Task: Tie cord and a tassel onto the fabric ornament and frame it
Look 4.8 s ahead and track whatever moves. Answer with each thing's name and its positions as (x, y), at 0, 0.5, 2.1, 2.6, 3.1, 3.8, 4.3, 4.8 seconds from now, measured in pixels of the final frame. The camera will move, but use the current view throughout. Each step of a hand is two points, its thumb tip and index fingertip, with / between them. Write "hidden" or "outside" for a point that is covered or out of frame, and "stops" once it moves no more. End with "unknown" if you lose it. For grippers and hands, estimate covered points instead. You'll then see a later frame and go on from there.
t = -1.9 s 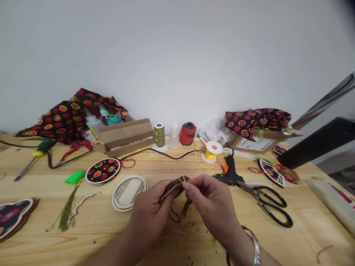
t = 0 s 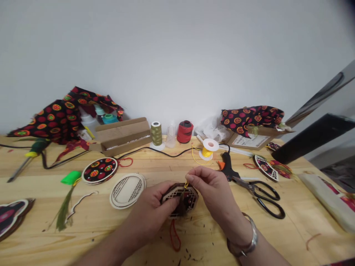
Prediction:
left hand: (180, 196)/(190, 189) (176, 197)/(183, 180) (176, 195)/(182, 177) (177, 195)/(183, 178) (177, 194)/(183, 178) (179, 196)/(186, 178) (179, 195)/(186, 178) (180, 196)/(188, 179)

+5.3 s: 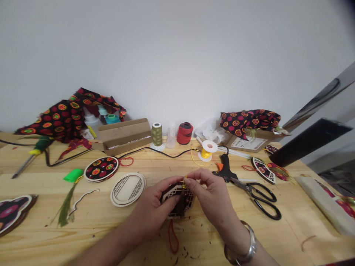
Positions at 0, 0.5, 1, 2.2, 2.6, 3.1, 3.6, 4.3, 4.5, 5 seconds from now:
octagonal wood-framed fabric ornament with tassel and cords: (179, 201) (179, 201) (179, 201) (177, 193) (175, 190) (175, 191) (182, 204) (181, 207) stops
left hand: (179, 194)/(187, 178) (179, 196)/(188, 180) (179, 196)/(188, 181) (175, 195)/(182, 176) (174, 191)/(180, 174) (174, 194)/(180, 174) (184, 197)/(191, 186) (183, 199)/(188, 189) (183, 199)/(188, 190) (183, 198)/(190, 187)

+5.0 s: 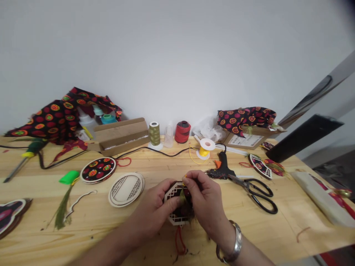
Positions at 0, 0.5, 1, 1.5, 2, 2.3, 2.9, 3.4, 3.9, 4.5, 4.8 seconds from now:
octagonal wood-framed fabric ornament with tassel and cords: (180, 205) (183, 202) (175, 215) (173, 215) (175, 216) (176, 220) (176, 227) (177, 225) (176, 224) (176, 226) (177, 227)
left hand: (182, 196)/(189, 185) (176, 200)/(186, 181) (181, 188)/(179, 173) (179, 190)/(185, 182) (181, 194)/(188, 191) (183, 196)/(190, 193) (187, 203)/(193, 202) (186, 201)/(192, 191) (185, 200)/(189, 199) (186, 201)/(192, 191) (186, 202)/(191, 191)
right hand: (186, 179)/(184, 182) (189, 177)/(187, 180) (182, 182)/(177, 186) (179, 185)/(175, 189) (180, 187)/(178, 189) (179, 191)/(181, 191) (181, 195)/(177, 193) (184, 189)/(183, 193) (188, 189)/(187, 185) (183, 191)/(180, 191) (185, 189)/(183, 193)

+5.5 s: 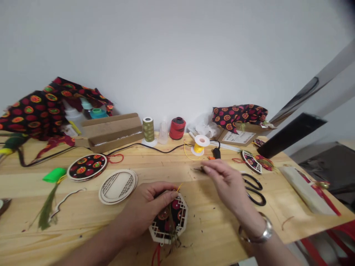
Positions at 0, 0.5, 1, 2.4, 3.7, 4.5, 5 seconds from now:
octagonal wood-framed fabric ornament with tassel and cords: (169, 218) (168, 216) (169, 216) (167, 214) (164, 213) (164, 207) (167, 212)
black-handled scissors: (251, 188) (243, 183) (264, 198) (256, 196) stops
white spool of yellow cord: (200, 145) (200, 145) (200, 145) (199, 144) (158, 153) stops
black hot glue gun: (216, 158) (216, 158) (216, 158) (216, 158) (211, 167) (204, 152) (193, 164)
left hand: (179, 193)/(182, 192) (177, 189)/(179, 188) (177, 191)/(180, 190) (177, 188)/(178, 190) (174, 185)/(174, 185) (172, 182)/(173, 182) (175, 186)/(178, 185)
right hand: (207, 168)/(201, 166) (249, 183)/(242, 177) (277, 198)/(259, 186) (200, 154)/(194, 152) (218, 161)/(203, 162) (192, 162)/(192, 162) (180, 178)/(181, 174)

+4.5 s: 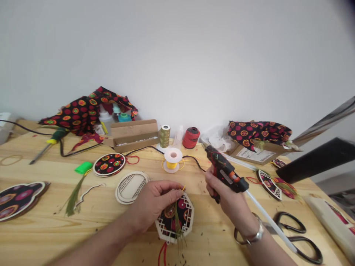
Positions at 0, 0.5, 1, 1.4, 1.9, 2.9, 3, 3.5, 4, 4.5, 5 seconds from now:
octagonal wood-framed fabric ornament with tassel and cords: (175, 217) (177, 223) (177, 227) (177, 229) (177, 230) (176, 229) (176, 229) (175, 227) (175, 227) (172, 219) (171, 217)
black hot glue gun: (225, 171) (210, 181) (206, 184) (202, 187) (201, 189) (206, 185) (206, 185) (205, 188) (206, 187) (224, 195) (217, 210)
left hand: (185, 192)/(185, 192) (187, 197)/(190, 196) (188, 201)/(192, 200) (188, 204)/(192, 205) (188, 205)/(193, 208) (188, 201)/(192, 200) (188, 201)/(192, 201) (188, 201)/(193, 198) (188, 199)/(192, 199) (184, 191)/(183, 198) (183, 189)/(183, 191)
right hand: (206, 175)/(205, 175) (192, 190)/(193, 185) (191, 194)/(192, 190) (188, 197)/(191, 191) (188, 199)/(191, 193) (187, 194)/(191, 191) (187, 194)/(191, 191) (187, 195)/(191, 191) (188, 193)/(192, 188) (210, 202)/(208, 197) (205, 217)/(210, 215)

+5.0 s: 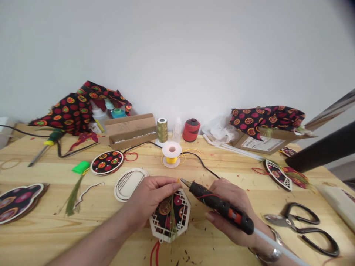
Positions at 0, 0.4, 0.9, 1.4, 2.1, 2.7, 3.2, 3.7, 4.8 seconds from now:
black hot glue gun: (220, 206) (218, 206) (217, 206) (216, 207) (241, 192) (220, 181) (227, 177) stops
left hand: (182, 184)/(182, 187) (182, 186)/(183, 186) (181, 185)/(184, 183) (181, 186)/(183, 184) (183, 187)/(183, 191) (184, 189)/(184, 196) (185, 188)/(185, 195) (184, 187)/(185, 192) (184, 189)/(188, 189)
right hand: (207, 214)/(212, 211) (205, 213)/(212, 211) (205, 211)/(215, 213) (204, 212)/(215, 213) (221, 189)/(224, 184) (231, 172)/(219, 171) (191, 176)/(183, 179) (188, 182)/(180, 178) (185, 185)/(179, 184)

